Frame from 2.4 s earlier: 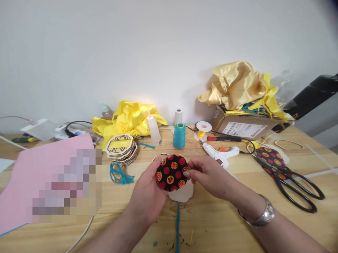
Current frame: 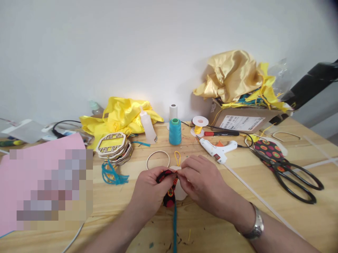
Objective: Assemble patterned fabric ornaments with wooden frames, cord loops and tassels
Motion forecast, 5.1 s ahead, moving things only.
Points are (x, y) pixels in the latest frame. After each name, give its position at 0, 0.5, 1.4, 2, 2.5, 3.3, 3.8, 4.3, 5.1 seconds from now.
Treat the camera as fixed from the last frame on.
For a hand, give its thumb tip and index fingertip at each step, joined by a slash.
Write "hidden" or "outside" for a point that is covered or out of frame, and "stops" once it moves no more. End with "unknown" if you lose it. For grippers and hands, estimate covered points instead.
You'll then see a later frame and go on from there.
black patterned fabric piece: (168, 188) (167, 183) (176, 163) (181, 157) (196, 145) (177, 220) (202, 233) (194, 167) (203, 170)
wooden plaque with yellow loop and teal cord: (180, 190) (180, 190) (180, 190) (180, 190) (180, 190) (180, 190) (175, 184) (178, 185) (179, 184)
thin wooden ring: (158, 162) (158, 162) (158, 162) (158, 162) (158, 162) (158, 161) (143, 157) stops
left hand: (177, 174)/(179, 177) (176, 167)/(173, 172) (168, 161)/(170, 161) (153, 152)/(159, 153) (137, 145)/(144, 157) (151, 170)/(156, 172) (171, 192)/(174, 157) (178, 201)/(173, 157) (178, 202)/(173, 157)
right hand: (180, 176)/(182, 182) (187, 159)/(188, 169) (186, 153)/(187, 167) (187, 153)/(188, 158) (202, 142)/(200, 150) (181, 216)/(179, 212) (199, 230)/(194, 233) (198, 163)/(198, 169) (271, 147)/(277, 155)

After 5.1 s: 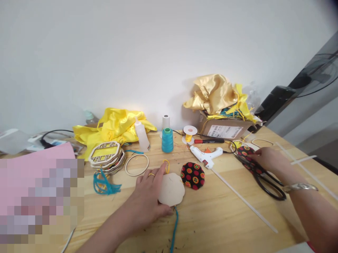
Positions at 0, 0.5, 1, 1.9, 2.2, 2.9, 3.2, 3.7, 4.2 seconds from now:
black patterned fabric piece: (246, 152) (254, 155) (197, 153) (167, 183) (169, 186) (170, 195) (170, 200) stops
wooden plaque with yellow loop and teal cord: (171, 189) (171, 190) (168, 176) stops
left hand: (171, 208)/(166, 164) (170, 208)/(166, 164) (152, 161)/(172, 172) (166, 172)/(170, 176) (165, 171)/(169, 179) (174, 184)/(179, 183) (172, 185)/(179, 183) (171, 186)/(179, 187) (172, 186)/(177, 189)
right hand: (250, 152)/(255, 160) (259, 151)/(261, 159) (199, 172)/(189, 175) (177, 172)/(175, 179) (177, 170)/(176, 181) (177, 178)/(172, 180) (176, 180)/(172, 182) (177, 180)/(173, 184) (179, 174)/(176, 182)

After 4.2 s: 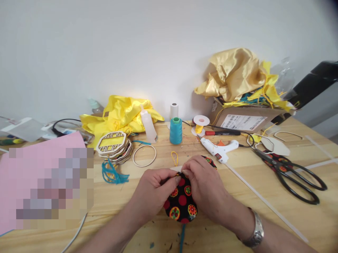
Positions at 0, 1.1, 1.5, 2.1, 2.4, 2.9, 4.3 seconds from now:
black patterned fabric piece: (181, 200) (179, 202) (179, 205) (180, 211) (171, 178) (181, 196) (183, 196)
left hand: (180, 180)/(187, 184) (181, 177)/(188, 179) (180, 181)/(186, 192) (181, 182)/(186, 195) (170, 162)/(173, 163) (186, 178)/(189, 179) (187, 180)/(191, 177)
right hand: (188, 168)/(185, 176) (186, 174)/(179, 174) (186, 180)/(183, 181) (202, 154)/(200, 162) (193, 231)/(200, 252) (186, 174)/(188, 181) (186, 174)/(182, 178)

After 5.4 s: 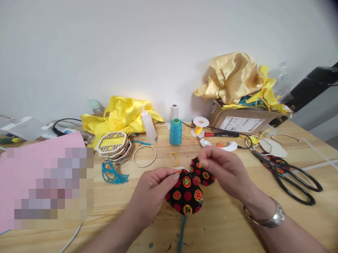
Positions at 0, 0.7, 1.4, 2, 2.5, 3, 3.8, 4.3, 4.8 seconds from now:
black patterned fabric piece: (185, 192) (183, 194) (184, 196) (185, 193) (185, 195) (179, 182) (176, 188) stops
left hand: (182, 175)/(187, 174) (188, 181)/(189, 187) (186, 181)/(194, 185) (186, 182)/(193, 182) (185, 180)/(193, 182) (178, 169)/(185, 167) (184, 176)/(184, 175) (183, 176)/(185, 176) (182, 176)/(186, 173)
right hand: (200, 166)/(204, 178) (187, 176)/(187, 185) (185, 174)/(182, 180) (192, 164)/(193, 173) (186, 173)/(186, 179) (202, 174)/(208, 185) (185, 174)/(188, 182) (187, 172)/(189, 182) (188, 172)/(188, 182)

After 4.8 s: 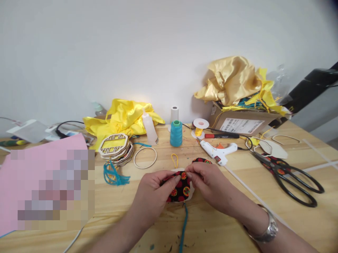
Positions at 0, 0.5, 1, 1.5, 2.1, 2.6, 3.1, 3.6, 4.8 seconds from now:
black patterned fabric piece: (178, 187) (181, 186) (176, 186) (181, 194) (179, 193) (174, 181) (173, 179) (176, 186) (183, 190)
left hand: (183, 177)/(186, 174) (182, 180)/(187, 177) (183, 174)/(186, 176) (186, 180)/(191, 185) (184, 179)/(186, 195) (177, 169)/(181, 170) (175, 168)/(177, 165) (177, 170)/(177, 169) (185, 179)/(189, 181)
right hand: (188, 173)/(189, 183) (198, 166)/(196, 172) (186, 239)/(191, 251) (186, 178)/(181, 176) (184, 181)/(182, 183) (201, 163)/(203, 173) (185, 172)/(186, 174) (185, 176)/(187, 184) (187, 173)/(184, 175)

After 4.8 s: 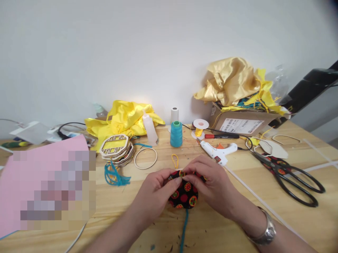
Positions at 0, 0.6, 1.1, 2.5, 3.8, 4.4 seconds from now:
black patterned fabric piece: (183, 190) (184, 199) (178, 187) (177, 185) (179, 186) (175, 185)
left hand: (185, 179)/(189, 181) (187, 183)/(195, 183) (180, 174)/(184, 170) (180, 174)/(178, 173) (181, 172)/(187, 174) (180, 172)/(186, 179)
right hand: (187, 173)/(184, 175) (186, 179)/(184, 182) (191, 168)/(187, 170) (187, 174)/(185, 174) (193, 178)/(196, 187) (183, 200)/(186, 207)

